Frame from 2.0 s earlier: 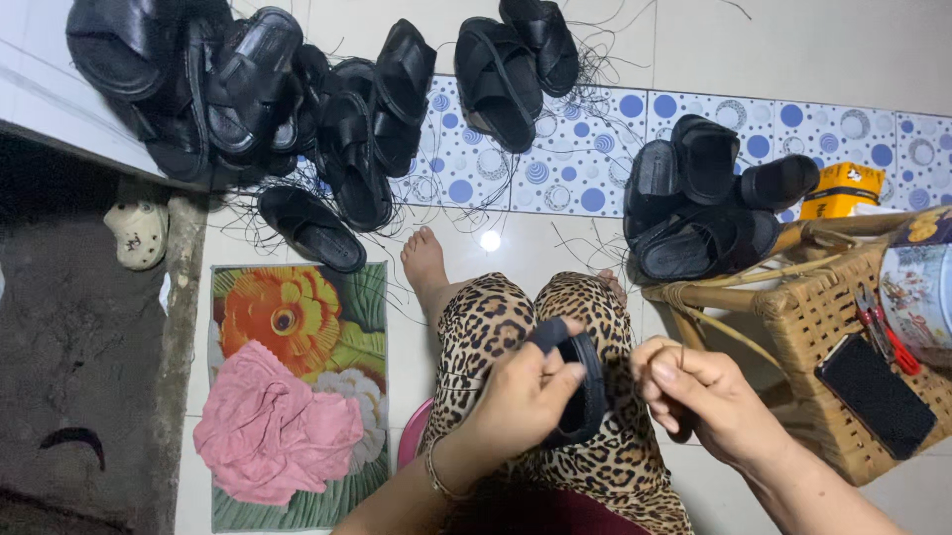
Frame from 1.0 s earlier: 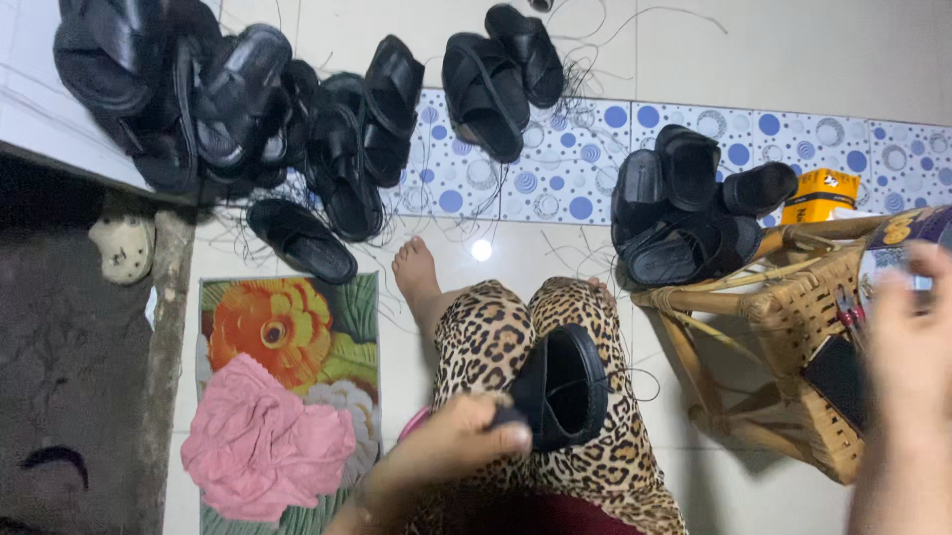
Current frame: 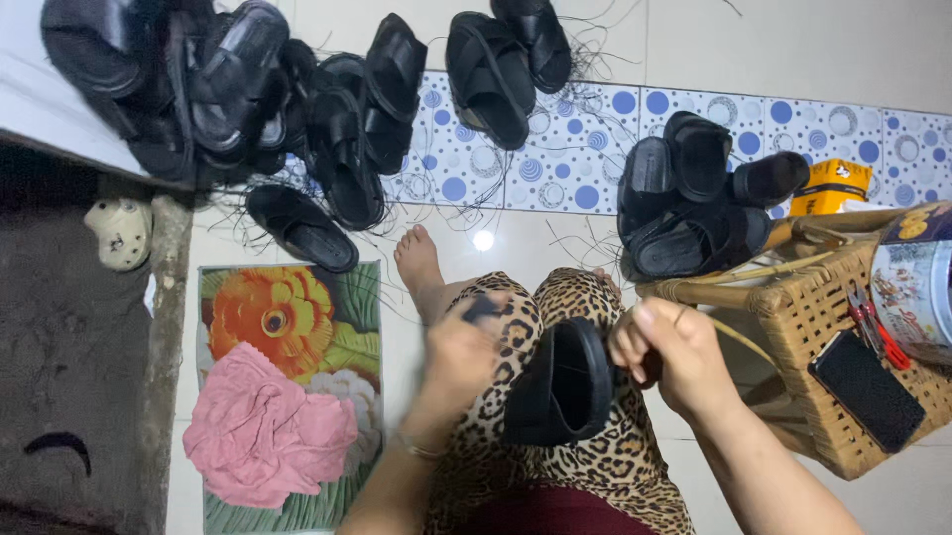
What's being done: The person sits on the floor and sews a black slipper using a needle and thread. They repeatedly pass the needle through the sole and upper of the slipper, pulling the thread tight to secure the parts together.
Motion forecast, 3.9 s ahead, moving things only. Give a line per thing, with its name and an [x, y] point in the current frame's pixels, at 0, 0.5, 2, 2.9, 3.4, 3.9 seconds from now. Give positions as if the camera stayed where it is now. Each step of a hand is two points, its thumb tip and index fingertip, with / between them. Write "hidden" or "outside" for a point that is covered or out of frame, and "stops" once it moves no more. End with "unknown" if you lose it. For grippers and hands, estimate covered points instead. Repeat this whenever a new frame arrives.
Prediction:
black slipper: [559, 383] [559, 383] [559, 383] [602, 378] [603, 373] [606, 370]
wooden-handled sewing awl: [650, 364] [633, 403] [690, 407] [690, 401] [682, 391] [643, 387]
black sewing thread: [501, 376] [449, 381] [592, 379] hidden hidden hidden
left hand: [507, 331]/[509, 313] [423, 344]/[448, 365] [375, 369]/[381, 370] [631, 423]/[617, 329] [634, 412]/[619, 322] [635, 413]/[617, 321]
right hand: [633, 311]/[642, 358] [598, 400]/[603, 316] [647, 402]/[662, 332] [677, 423]/[640, 390] [679, 408]/[639, 380] [647, 402]/[638, 383]

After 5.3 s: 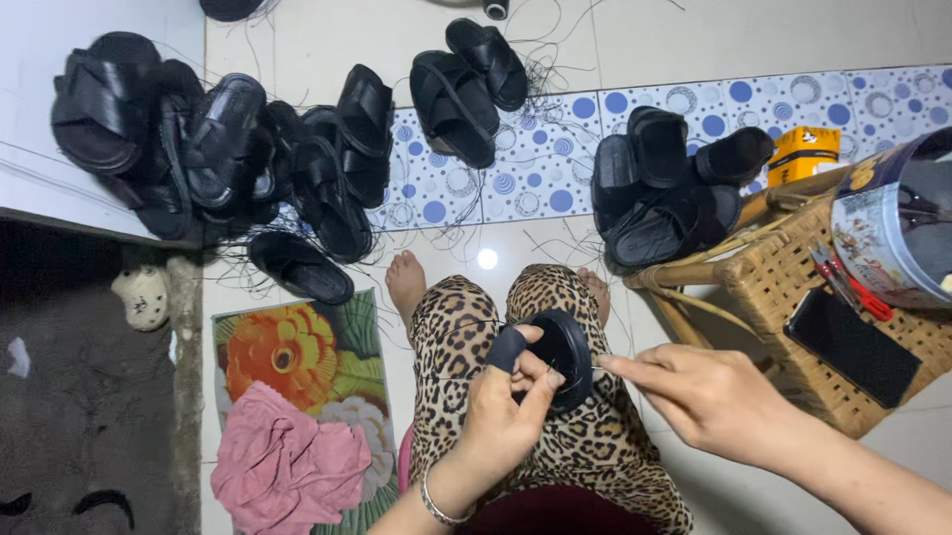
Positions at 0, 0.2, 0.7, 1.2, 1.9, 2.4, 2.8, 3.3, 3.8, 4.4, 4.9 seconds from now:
black slipper: [556, 360] [555, 360] [550, 353] [547, 362] [554, 364] [557, 366] [549, 373] [535, 363] stops
wooden-handled sewing awl: [625, 369] [625, 368] [628, 365] [587, 367] [695, 376] [660, 404] [642, 408] [695, 335] [615, 391] [629, 354] [663, 344]
black sewing thread: hidden hidden hidden hidden [633, 383] [603, 393] [566, 390] [602, 350] [589, 350] [571, 351] [403, 359]
left hand: [555, 376]/[542, 340] [557, 388]/[541, 343] [565, 384]/[541, 338] [536, 373]/[515, 318] [536, 353]/[534, 303] [557, 378]/[548, 336] [536, 368]/[534, 342] [531, 382]/[539, 379] [458, 355]/[495, 339] [468, 332]/[490, 316] [305, 335]/[315, 352]
right hand: [648, 387]/[607, 363] [638, 386]/[596, 366] [641, 387]/[596, 360] [595, 380]/[583, 357] [666, 395]/[638, 357] [625, 404]/[621, 401] [613, 413]/[594, 411] [688, 315]/[682, 322] [595, 397]/[583, 368] [613, 307]/[624, 349] [652, 355]/[622, 319]

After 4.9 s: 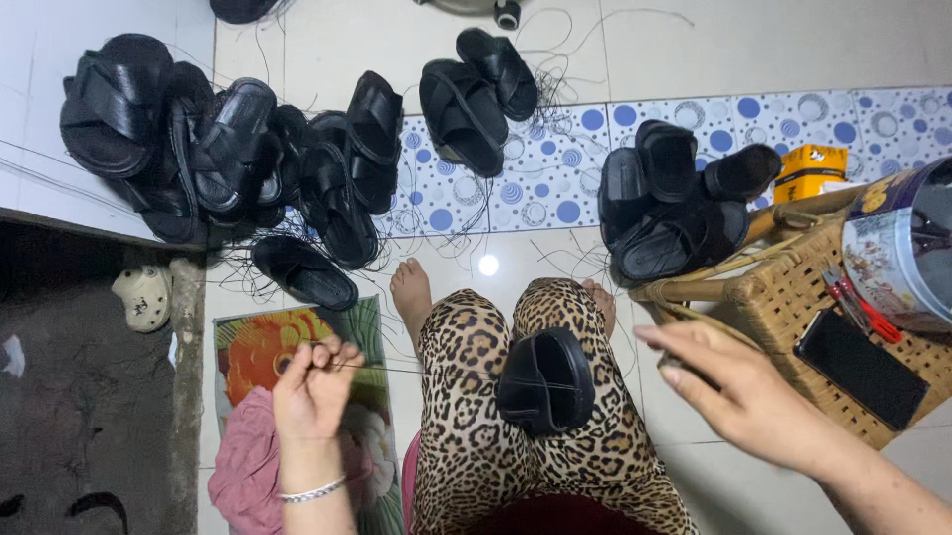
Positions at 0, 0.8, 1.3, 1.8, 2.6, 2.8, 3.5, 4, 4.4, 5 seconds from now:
black slipper: [544, 382] [566, 373] [562, 372] [556, 373] [568, 375] [565, 381] stops
wooden-handled sewing awl: [677, 366] [652, 383] [595, 380] [612, 377] [617, 381] [618, 382] [695, 394] [659, 401] [662, 410] [680, 403]
black sewing thread: [409, 372] hidden hidden hidden [553, 400] [570, 393] [636, 385] [607, 395] [607, 394] hidden
left hand: [311, 347]/[321, 363] [590, 407]/[564, 330] [587, 404]/[558, 327] [555, 408]/[549, 408] [543, 406]/[563, 400] [559, 391]/[566, 380] [550, 367]/[547, 352] [568, 385]/[547, 385] [571, 384]/[536, 401] [564, 374]/[521, 400]
right hand: [666, 376]/[635, 338] [652, 404]/[601, 379] [616, 394]/[602, 376] [616, 393]/[609, 367] [614, 396]/[606, 366] [614, 399]/[605, 368] [677, 385]/[643, 362] [635, 404]/[636, 413] [629, 407]/[624, 396] [637, 396]/[632, 397]

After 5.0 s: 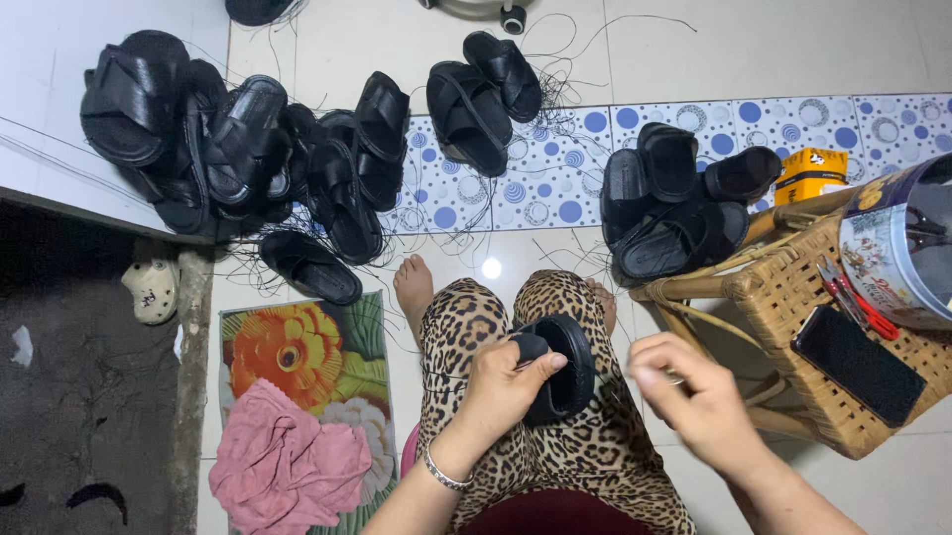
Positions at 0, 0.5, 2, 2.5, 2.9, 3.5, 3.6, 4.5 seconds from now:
black slipper: [561, 367] [564, 369] [542, 362] [542, 362] [542, 362] [542, 362] [548, 362] [559, 353]
wooden-handled sewing awl: [677, 382] [656, 390] [632, 401] [642, 362] [663, 326] [621, 376] [621, 374] [588, 360]
left hand: [564, 356]/[521, 381] [566, 376]/[525, 398] [383, 316]/[415, 309] [410, 325]/[435, 335] [441, 366]/[441, 351] [543, 376]/[521, 320] [569, 394]/[547, 318] [578, 385]/[553, 320]
right hand: [635, 375]/[630, 378] [626, 383]/[627, 399] [608, 402]/[630, 416] [628, 303]/[635, 348] [631, 345]/[615, 294] [637, 397]/[592, 366] [638, 395]/[591, 367] [596, 371]/[594, 364]

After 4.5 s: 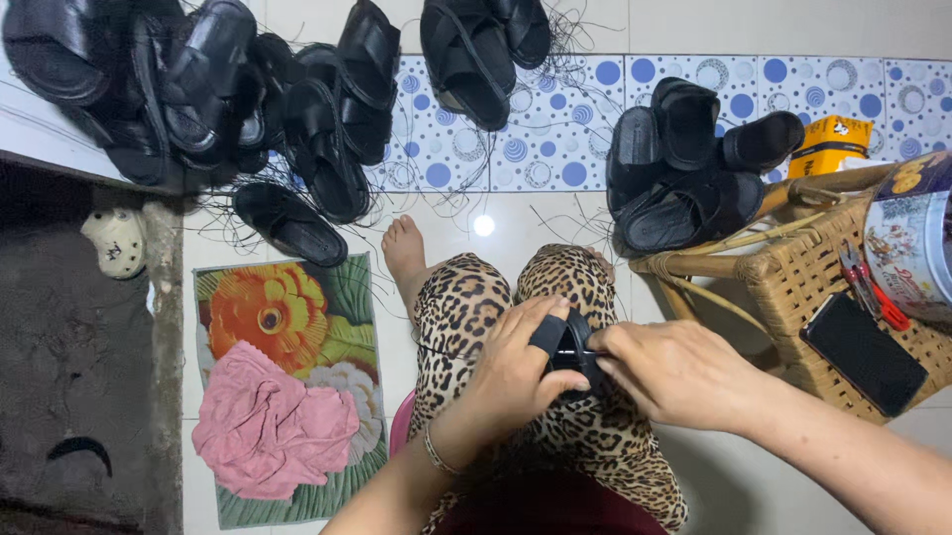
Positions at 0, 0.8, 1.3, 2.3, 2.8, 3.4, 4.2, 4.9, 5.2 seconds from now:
black slipper: [571, 354] [575, 360] [573, 364] [570, 377] [558, 365] [558, 365] [558, 341] [565, 364] [576, 359]
wooden-handled sewing awl: [598, 354] [617, 366] [617, 368] [700, 427] [660, 409] [624, 393] [664, 347] [640, 363] [649, 357]
black sewing thread: hidden hidden hidden [628, 402] [629, 354] hidden hidden hidden hidden
left hand: [589, 386]/[564, 312] [568, 369]/[570, 362] [556, 365]/[567, 352] [539, 353]/[541, 339] [525, 370]/[536, 366] [416, 316]/[453, 324] [583, 380]/[568, 346] [576, 378]/[547, 320] [602, 379]/[569, 325]
right hand: [606, 367]/[603, 358] [621, 384]/[606, 349] [623, 383]/[606, 352] [649, 428]/[640, 445] [690, 346]/[677, 339] [606, 400]/[597, 379] [623, 345]/[606, 319] [649, 382]/[600, 356] [650, 381]/[604, 351]

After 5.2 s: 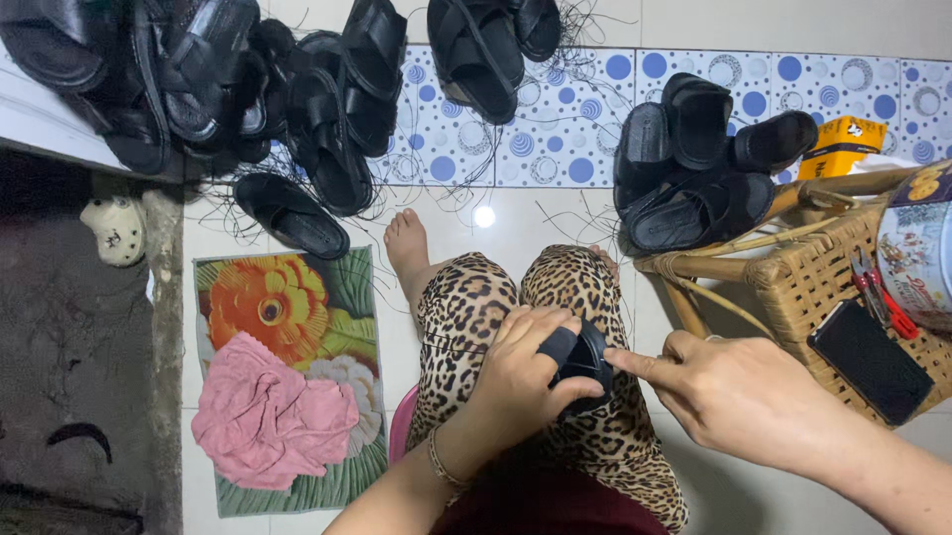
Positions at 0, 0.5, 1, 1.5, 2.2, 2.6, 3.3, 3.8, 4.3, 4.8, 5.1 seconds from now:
black slipper: [580, 366] [574, 359] [553, 369] stops
wooden-handled sewing awl: [654, 366] [599, 356] [681, 380] stops
black smartphone: [870, 363] [870, 363] [847, 337] [861, 343] outside outside [705, 125] [584, 134] [538, 78] [514, 78] [534, 94]
left hand: [607, 388]/[574, 331] [601, 382]/[567, 324] [484, 320]/[507, 293] [471, 314]/[492, 292] [483, 306]/[499, 287] [528, 176]/[552, 124] [488, 89]/[556, 58] [349, 109]/[418, 103] [284, 107]/[369, 71] [279, 107]/[360, 66] [300, 114]/[382, 86]
right hand: [654, 388]/[608, 357] [615, 368]/[612, 356] [824, 348]/[875, 302] [832, 372]/[886, 356] outside [856, 106]/outside [665, 204]/[846, 8] [719, 296]/[755, 252] [588, 350]/[605, 308] stops

